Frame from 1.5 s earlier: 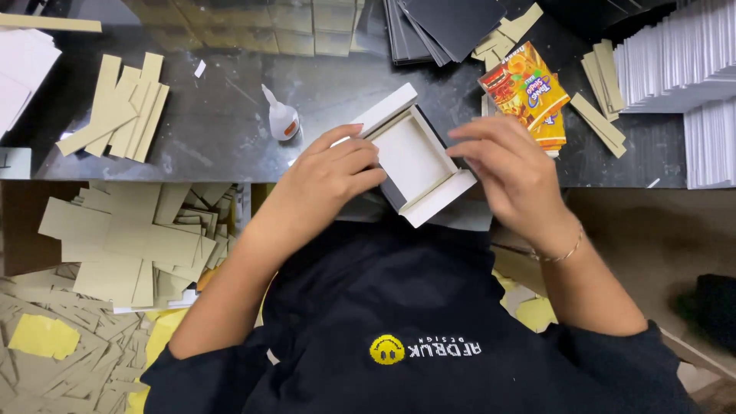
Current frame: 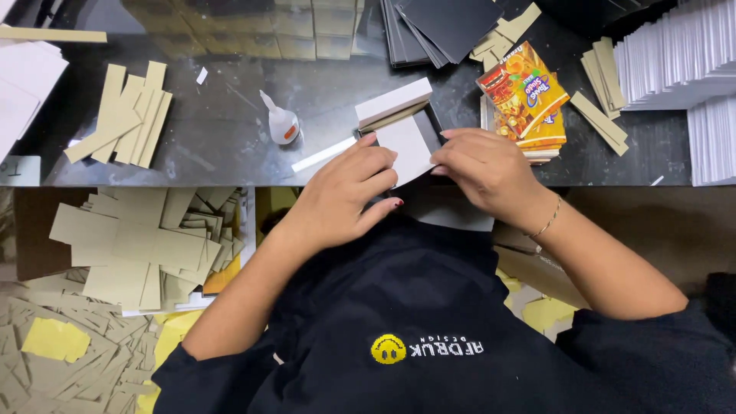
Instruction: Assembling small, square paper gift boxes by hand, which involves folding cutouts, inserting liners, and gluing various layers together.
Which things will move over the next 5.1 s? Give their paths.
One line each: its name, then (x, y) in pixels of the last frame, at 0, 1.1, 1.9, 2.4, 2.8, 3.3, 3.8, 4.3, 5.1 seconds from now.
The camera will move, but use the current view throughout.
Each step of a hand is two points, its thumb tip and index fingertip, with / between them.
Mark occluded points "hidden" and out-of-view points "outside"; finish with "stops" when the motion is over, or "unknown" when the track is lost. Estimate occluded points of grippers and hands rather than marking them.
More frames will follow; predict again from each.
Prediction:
left hand: (406, 205)/(393, 182) (409, 193)/(405, 181) (407, 189)/(400, 180) (406, 188)/(396, 180) (406, 186)/(394, 182) (377, 147)/(380, 148) (407, 188)/(406, 185) (394, 183)/(381, 182) (400, 186)/(401, 173)
right hand: (433, 169)/(432, 165) (424, 182)/(429, 163) (428, 179)/(433, 163) (437, 173)/(438, 166) (434, 175)/(436, 176) (431, 198)/(425, 182) (459, 148)/(440, 145) (420, 158)/(424, 151) (420, 180)/(424, 158)

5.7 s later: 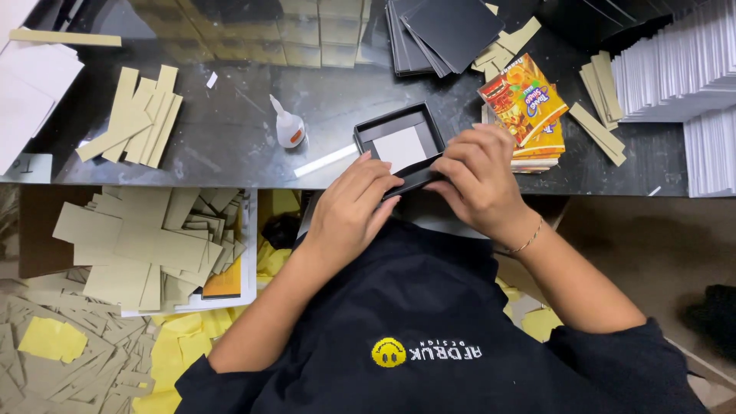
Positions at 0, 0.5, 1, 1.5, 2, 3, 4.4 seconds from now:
small square black paper box: (400, 147) (399, 149) (399, 150) (405, 128) (398, 143) stops
small white glue bottle: (289, 128) (289, 128) (289, 128) (288, 99) (461, 129) (462, 126) (281, 125)
left hand: (401, 193)/(399, 180) (403, 192)/(384, 189) (401, 192)/(385, 188) (410, 196)/(394, 177) (407, 201)/(351, 107) (409, 203)/(349, 117) (293, 134)/(260, 99)
right hand: (424, 182)/(432, 164) (422, 178)/(430, 171) (407, 175)/(419, 163) (284, 115)/(293, 113) (443, 104)/(455, 115) (463, 97)/(463, 118) (441, 58)/outside

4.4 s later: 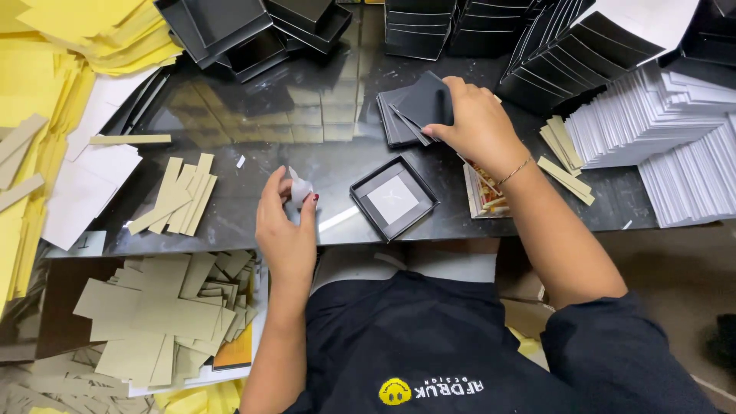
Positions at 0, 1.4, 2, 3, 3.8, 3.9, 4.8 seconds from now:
black square liner: (427, 103) (409, 181) (396, 193) (389, 199) (393, 199) (391, 202) (387, 204)
left hand: (310, 199)/(284, 173) (406, 244)/(349, 177) (402, 239)/(347, 173) (396, 238)/(362, 188) (399, 235)/(362, 191) (401, 236)/(365, 190) (398, 242)/(365, 196)
right hand: (425, 131)/(446, 83) (436, 172)/(440, 173) (420, 185)/(419, 180) (411, 193)/(400, 173) (428, 203)/(431, 212) (418, 207)/(420, 219) (399, 209)/(380, 182)

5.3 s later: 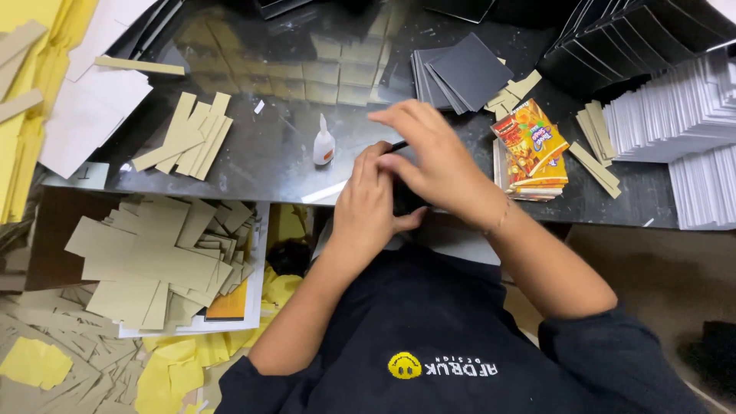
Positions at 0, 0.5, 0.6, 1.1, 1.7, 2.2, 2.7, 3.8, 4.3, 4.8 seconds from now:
small square black paper box: (407, 184) (420, 177) (422, 173) (420, 169) (421, 168) (422, 168) stops
small white glue bottle: (323, 145) (380, 103) (437, 112) (456, 168) (470, 173) (469, 170) (493, 156) (328, 146) (333, 147) (334, 151)
left hand: (422, 213)/(391, 163) (423, 211)/(391, 159) (422, 210)/(393, 155) (423, 207)/(394, 143) (423, 207)/(393, 144) (424, 207)/(395, 144) (431, 210)/(393, 144) (339, 147)/(331, 136) (341, 155)/(329, 136) (338, 162)/(328, 145)
right hand: (386, 154)/(376, 124) (365, 124)/(363, 103) (410, 125)/(417, 101) (451, 149)/(460, 156) (465, 151)/(471, 162) (454, 155)/(462, 166) (485, 135)/(482, 147) (518, 157)/(537, 122) (517, 159)/(531, 123) (531, 156)/(531, 142)

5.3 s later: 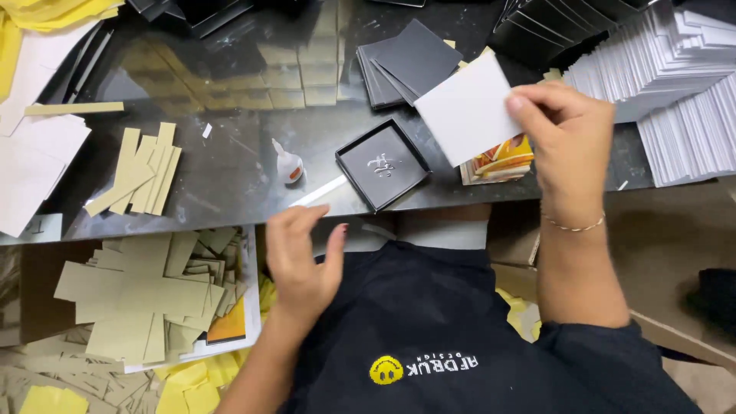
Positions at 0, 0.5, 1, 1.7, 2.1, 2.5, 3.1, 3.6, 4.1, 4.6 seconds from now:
small square black paper box: (383, 166) (384, 172) (381, 171) (378, 172) (376, 172) (381, 173) (375, 177) (378, 181) (381, 177) (382, 175)
small white glue bottle: (289, 167) (289, 167) (289, 167) (289, 167) (289, 167) (289, 167) (289, 167) (288, 168) (378, 115) (430, 159)
square card with orange print and white back: (469, 110) (387, 163) (378, 170) (376, 171) (374, 171) (379, 172) (374, 180) (376, 194) (374, 182) (379, 179)
left hand: (329, 219)/(311, 202) (387, 215)/(341, 145) (386, 214)/(358, 167) (386, 213)/(360, 170) (385, 212)/(360, 170) (386, 215)/(362, 173) (388, 216)/(363, 175) (388, 218)/(359, 182) (386, 217)/(359, 177) (384, 218)/(364, 185)
right hand: (510, 98)/(508, 89) (413, 150)/(413, 142) (405, 157)/(407, 156) (395, 175)/(400, 164) (386, 189)/(392, 195) (393, 201)/(393, 212) (396, 164)/(381, 167) (300, 199)/(283, 151) (351, 137)/(352, 110) (407, 146)/(422, 152)

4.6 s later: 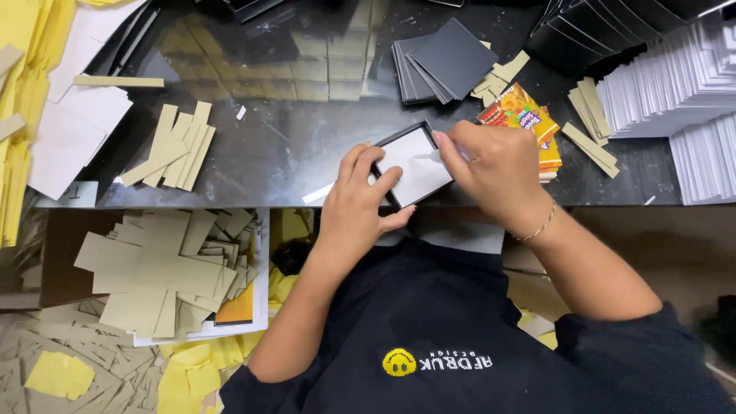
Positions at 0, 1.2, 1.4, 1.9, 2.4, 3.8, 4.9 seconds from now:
small white glue bottle: (462, 153) (482, 142) (406, 149) (306, 146) stops
black square liner: (454, 58) (454, 58) (454, 58) (450, 55) (452, 50) (420, 155) (413, 162)
left hand: (409, 209)/(393, 174) (421, 207)/(396, 161) (409, 173)/(397, 130) (311, 149)/(304, 133) (311, 154)/(295, 131) (416, 210)/(376, 134) (418, 209)/(389, 154)
right hand: (441, 137)/(455, 145) (477, 112)/(468, 132) (427, 120)/(417, 135) (445, 86)/(481, 20) (445, 92)/(479, 13) (447, 144)/(450, 132) (435, 155)/(441, 151)

